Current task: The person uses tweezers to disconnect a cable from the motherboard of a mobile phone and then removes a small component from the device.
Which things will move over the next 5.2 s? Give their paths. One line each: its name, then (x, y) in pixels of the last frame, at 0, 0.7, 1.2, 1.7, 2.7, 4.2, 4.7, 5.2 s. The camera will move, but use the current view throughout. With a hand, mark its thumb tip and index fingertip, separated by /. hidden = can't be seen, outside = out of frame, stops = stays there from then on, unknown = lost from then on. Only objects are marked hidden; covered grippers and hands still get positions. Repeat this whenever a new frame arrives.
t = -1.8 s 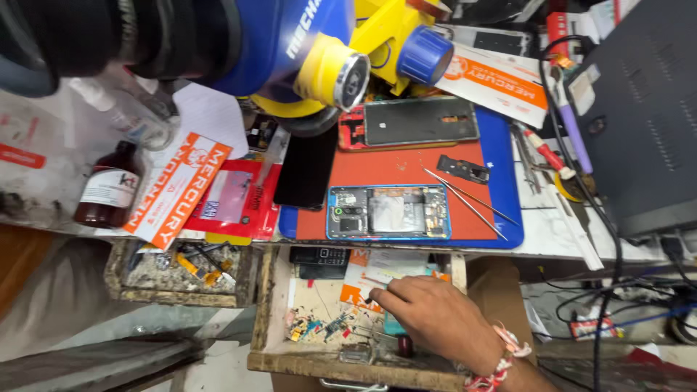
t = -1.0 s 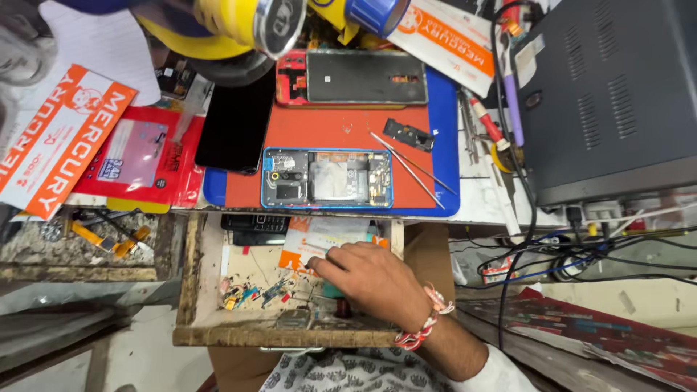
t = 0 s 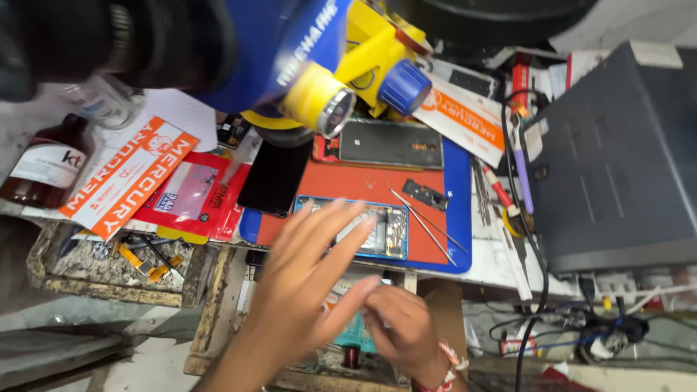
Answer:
opened blue phone frame: (357, 229) (352, 223) (349, 228) (346, 230) (341, 224) (336, 225) (335, 225) (344, 222)
right hand: (364, 307)/(362, 297) (436, 258)/(439, 251) (435, 239)/(439, 231) (461, 251)/(458, 243) (419, 217)/(424, 217) (408, 214)/(419, 223) (409, 213)/(425, 222) (402, 206)/(421, 219)

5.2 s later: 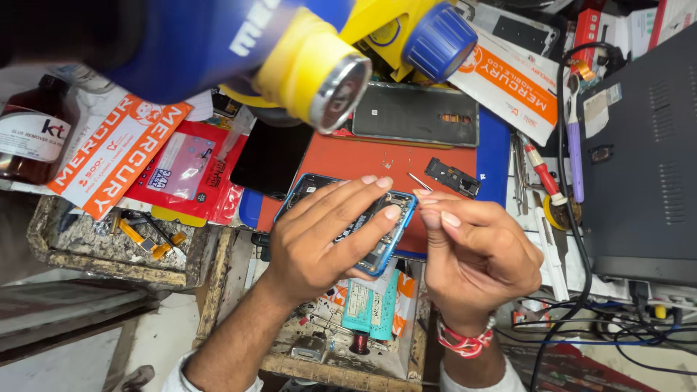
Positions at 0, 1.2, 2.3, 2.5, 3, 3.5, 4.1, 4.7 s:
opened blue phone frame: (348, 225) (353, 246) (349, 239) (360, 235) (355, 230) (355, 228) (343, 233) (334, 235)
metal tweezers: (425, 186) (425, 186) (425, 186) (425, 186) (425, 186) (455, 197) (559, 283) (556, 272)
left hand: (389, 270)/(395, 206) (354, 298)/(384, 224) (380, 307)/(389, 207) (393, 301)/(396, 204) (396, 296)/(392, 194) (395, 293)/(397, 191) (328, 301)/(370, 184) (317, 305)/(367, 188)
right hand: (426, 202)/(451, 222) (441, 232)/(470, 245) (393, 213)/(392, 186) (388, 219)/(385, 181) (438, 225)/(439, 194) (452, 223)/(457, 207) (494, 290)/(544, 268) (484, 260)/(450, 255)

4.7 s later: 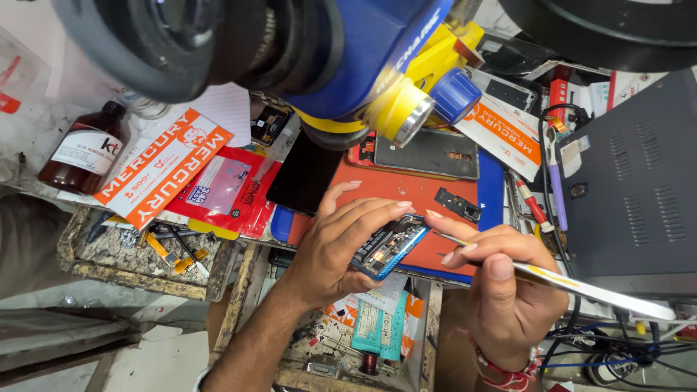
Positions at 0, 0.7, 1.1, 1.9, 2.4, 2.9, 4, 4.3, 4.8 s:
opened blue phone frame: (379, 242) (376, 243) (377, 246) (396, 248) (381, 255) (384, 245) (382, 240) (376, 238) (373, 237)
metal tweezers: (550, 279) (541, 270) (537, 266) (506, 227) (491, 209) (491, 202) (482, 187) stops
left hand: (372, 295)/(401, 208) (371, 298)/(401, 209) (375, 300)/(404, 211) (411, 306)/(419, 213) (416, 306)/(433, 236) (427, 294)/(421, 208) (428, 290)/(418, 236) (424, 290)/(413, 238) (423, 289)/(409, 242)
right hand: (502, 256)/(472, 258) (479, 246)/(460, 245) (474, 248)/(455, 249) (545, 255)/(525, 239) (493, 236)/(505, 222) (488, 224)/(502, 209) (438, 239)/(441, 232) (432, 235)/(436, 230) (429, 231)/(435, 220)

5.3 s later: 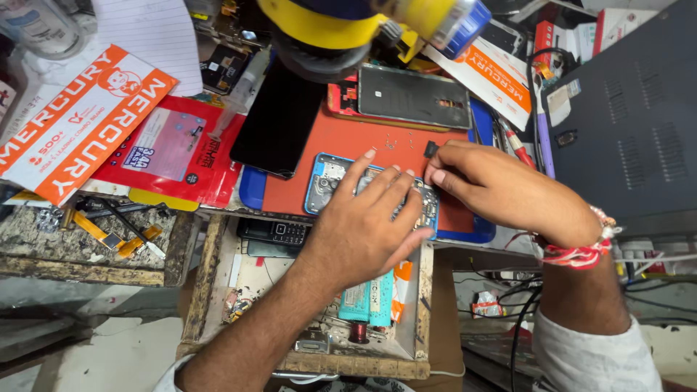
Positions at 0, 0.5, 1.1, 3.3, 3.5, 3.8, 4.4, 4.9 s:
opened blue phone frame: (371, 196) (378, 197) (366, 187) (352, 158) (347, 152) (385, 192) stops
left hand: (427, 237)/(412, 195) (424, 208)/(420, 196) (431, 186)/(430, 186) (419, 165)/(424, 150) (415, 166)/(416, 154) (426, 195)/(430, 186) stops
right hand: (433, 177)/(435, 176) (444, 186)/(440, 188) (439, 161)/(442, 167) unknown

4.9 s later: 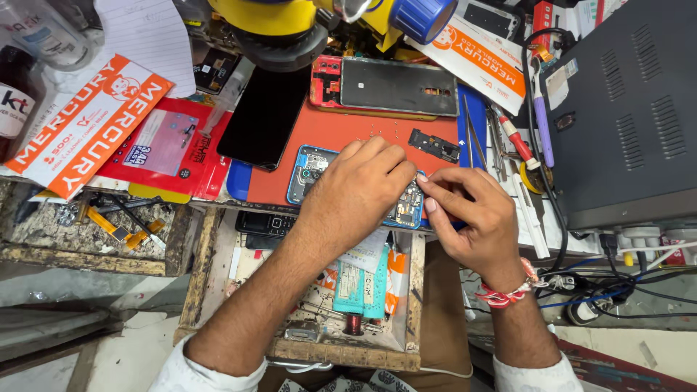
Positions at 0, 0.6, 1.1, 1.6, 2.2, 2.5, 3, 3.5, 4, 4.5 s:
left hand: (398, 189)/(403, 175) (398, 188)/(401, 178) (407, 187)/(406, 175) (407, 189)/(402, 182) (404, 181)/(411, 165) (390, 172)/(416, 135) (400, 199)/(387, 170) (409, 230)/(381, 172) (404, 238)/(380, 170) (403, 235)/(377, 167)

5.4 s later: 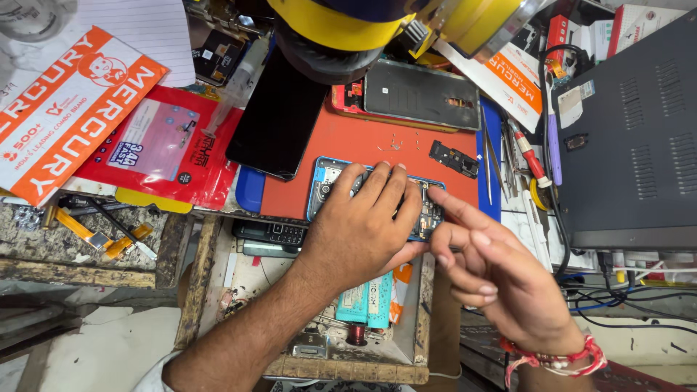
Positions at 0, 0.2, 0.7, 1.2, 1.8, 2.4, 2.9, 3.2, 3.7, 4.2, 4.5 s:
opened blue phone frame: (376, 200) (376, 201) (376, 202) (375, 203) (396, 179) (383, 206) (381, 199) stops
left hand: (423, 252)/(407, 186) (427, 253)/(407, 185) (426, 255)/(408, 186) (417, 256)/(454, 173) (390, 206)/(392, 124) (406, 248)/(414, 165) (423, 251)/(420, 199) (422, 239)/(413, 182) (419, 241)/(412, 184) stops
right hand: (481, 233)/(432, 197) (488, 220)/(434, 195) (489, 220)/(434, 196) (419, 252)/(438, 187) (452, 195)/(441, 175) (422, 239)/(426, 198) (447, 230)/(448, 193) (461, 228)/(447, 188) (452, 251)/(428, 191) (489, 225)/(435, 194) (489, 222)/(434, 193)

